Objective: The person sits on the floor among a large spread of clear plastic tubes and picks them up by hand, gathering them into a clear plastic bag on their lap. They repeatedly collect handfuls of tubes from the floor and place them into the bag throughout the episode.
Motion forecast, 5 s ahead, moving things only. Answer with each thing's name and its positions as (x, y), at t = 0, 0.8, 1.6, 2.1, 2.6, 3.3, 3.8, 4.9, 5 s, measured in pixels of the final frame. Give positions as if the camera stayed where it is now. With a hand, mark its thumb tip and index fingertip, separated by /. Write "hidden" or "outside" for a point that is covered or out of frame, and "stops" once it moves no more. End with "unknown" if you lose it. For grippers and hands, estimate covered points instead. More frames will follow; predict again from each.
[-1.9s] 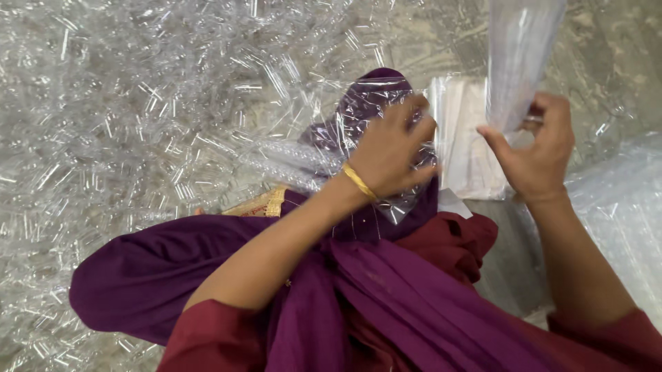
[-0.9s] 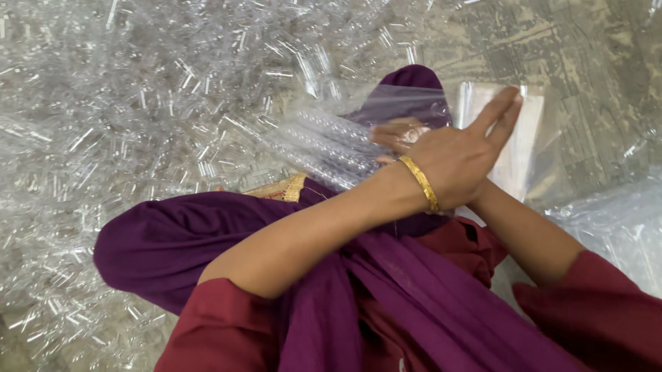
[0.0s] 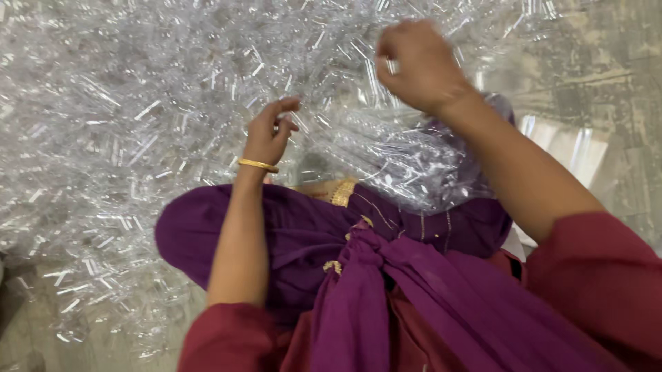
stack of clear plastic tubes: hidden hidden (282, 57) (244, 61) (202, 27) (238, 44) (252, 43) stops
left hand: (289, 118)/(297, 100) (278, 81)/(286, 66) (277, 77)/(267, 50) (247, 73)/(236, 39) (206, 41)/(188, 18) (247, 55)/(227, 27) (256, 61)/(240, 40) (255, 67)/(237, 44) (253, 71)/(234, 45)
right hand: (383, 65)/(386, 57) (346, 42)/(352, 23) (280, 66)/(288, 33) (298, 38)/(297, 18) (271, 67)/(240, 50) (256, 29)/(253, 20) outside (293, 35)/(291, 23) (298, 33)/(295, 21)

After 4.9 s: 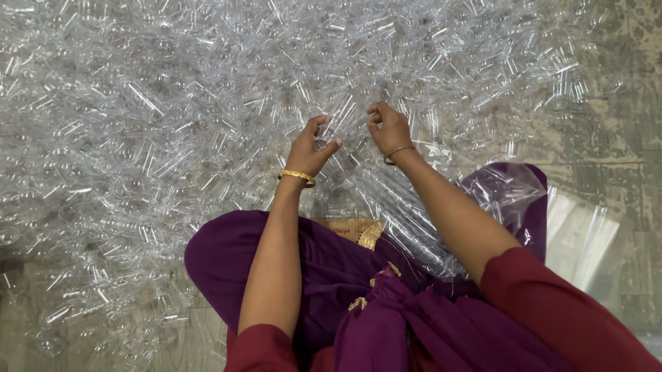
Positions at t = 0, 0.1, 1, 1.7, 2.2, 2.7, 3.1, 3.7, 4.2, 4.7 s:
stack of clear plastic tubes: (339, 118) (336, 119) (334, 138) (316, 123) (323, 133) (338, 135) (364, 146) (332, 120) (338, 120) (312, 111)
left hand: (340, 142)/(325, 119) (337, 145)/(322, 119) (308, 170)/(307, 142) (311, 151)/(298, 121) (312, 163)/(302, 134) (316, 168)/(313, 138) (333, 178)/(334, 149) (309, 165)/(304, 131) (311, 165)/(305, 128) (305, 163)/(290, 130)
right hand: (371, 116)/(372, 106) (378, 116)/(377, 106) (367, 120)/(365, 110) (339, 165)/(333, 152) (368, 178)/(361, 162) (417, 137)/(428, 121) (396, 139)/(403, 120) (348, 189)/(344, 163) (346, 192)/(340, 163) (346, 192)/(347, 178)

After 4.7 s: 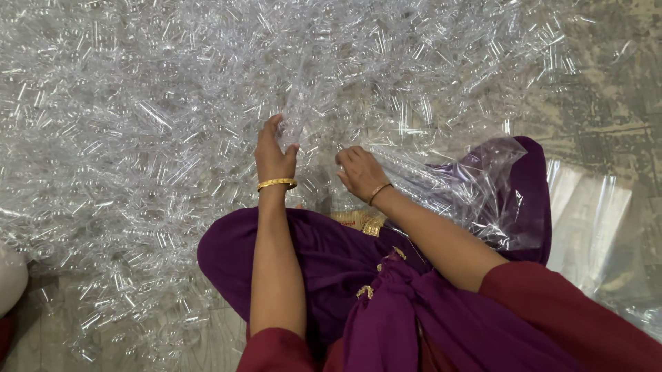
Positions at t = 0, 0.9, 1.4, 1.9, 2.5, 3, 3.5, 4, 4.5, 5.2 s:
stack of clear plastic tubes: (297, 98) (338, 113) (302, 71) (263, 55) (260, 61) (287, 65) (331, 70) (350, 70) (362, 69) (378, 85)
left hand: (296, 147)/(278, 117) (301, 156)/(299, 125) (302, 129)/(284, 102) (299, 109)/(276, 87) (294, 101)/(266, 82) (320, 121)/(292, 91) (337, 140)/(319, 93) (341, 148)/(328, 101) (345, 153)/(335, 106) (346, 154)/(343, 114)
right hand: (340, 174)/(339, 161) (397, 95)/(394, 83) (359, 121)/(342, 110) (362, 125)/(353, 100) (321, 156)/(330, 143) (331, 131)/(330, 122) (349, 140)/(345, 114) (350, 147)/(345, 123) (358, 129)/(370, 86) (424, 83)/(456, 35)

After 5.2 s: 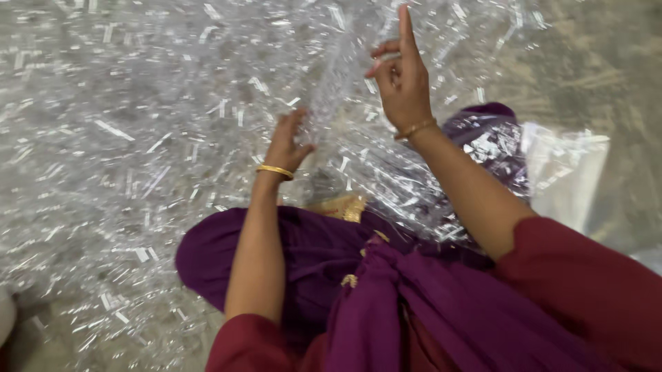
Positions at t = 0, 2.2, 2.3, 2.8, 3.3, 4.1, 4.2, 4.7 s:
stack of clear plastic tubes: hidden hidden hidden (241, 110) (247, 92) (279, 102) (278, 99) (292, 101)
left hand: (317, 147)/(308, 107) (327, 161)/(326, 143) (327, 160)/(327, 147) (252, 105)/(232, 88) (254, 88)/(249, 89) (295, 106)/(280, 100) (292, 109)/(275, 105) (299, 113)/(281, 98)
right hand: (380, 67)/(405, 13) (559, 41)/(567, 13) (470, 38)/(464, 25) (380, 70)/(386, 39) (361, 18)/(368, 14) (312, 66)/(310, 57) (324, 53)/(317, 39) (348, 34)/(344, 20)

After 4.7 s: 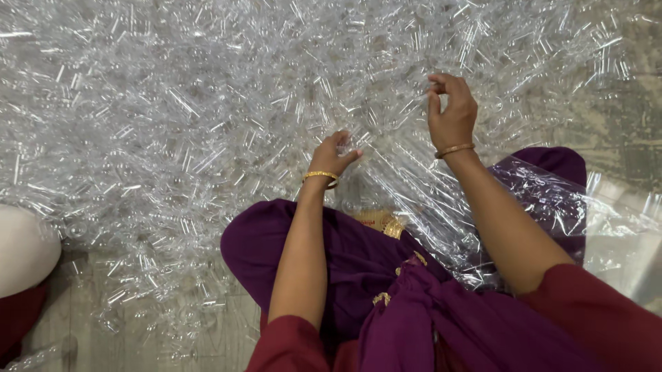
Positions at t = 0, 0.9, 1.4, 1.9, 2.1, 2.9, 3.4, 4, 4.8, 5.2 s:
stack of clear plastic tubes: (357, 139) (360, 132) (359, 124) (380, 119) (367, 120) (370, 109) (373, 113) (373, 114) (371, 99) (354, 102)
left hand: (362, 152)/(347, 133) (360, 156)/(347, 133) (356, 149)/(343, 126) (361, 159)/(350, 135) (360, 153)/(346, 130) (362, 148)/(347, 123) (362, 151)/(345, 128) (356, 155)/(346, 125) (329, 139)/(333, 107) (317, 138)/(322, 107)
right hand: (426, 98)/(425, 85) (421, 99)/(414, 96) (437, 92)/(434, 89) (421, 110)/(417, 99) (411, 113)/(414, 102) (397, 138)/(397, 114) (370, 164)/(373, 134) (399, 126)/(398, 96) (415, 79)/(410, 71) (434, 72)/(435, 75)

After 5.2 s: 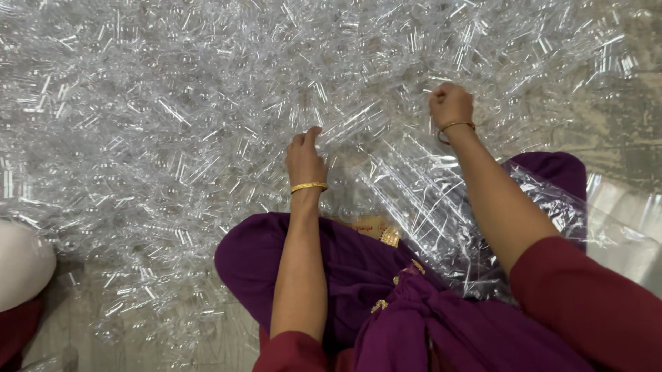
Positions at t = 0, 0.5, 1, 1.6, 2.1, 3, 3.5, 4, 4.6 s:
clear plastic bag: (465, 217) (465, 217) (465, 217) (465, 217) (465, 217) (465, 217) (465, 217) (448, 233) (475, 225)
stack of clear plastic tubes: (352, 122) (359, 102) (362, 109) (374, 113) (355, 92) (379, 111) (480, 131) outside (581, 227)
left hand: (315, 158)/(319, 128) (319, 150)/(316, 118) (317, 152)/(318, 121) (320, 163)/(320, 131) (352, 165)/(330, 133) (353, 178)/(339, 143) (467, 206)/(459, 153) (586, 291)/(624, 286) outside
right hand: (431, 89)/(433, 92) (397, 84)/(398, 75) (407, 77)/(396, 75) (436, 67)/(432, 67) (370, 181)/(369, 150) (390, 157)/(401, 125) (470, 210)/(483, 171) outside (643, 321)/outside

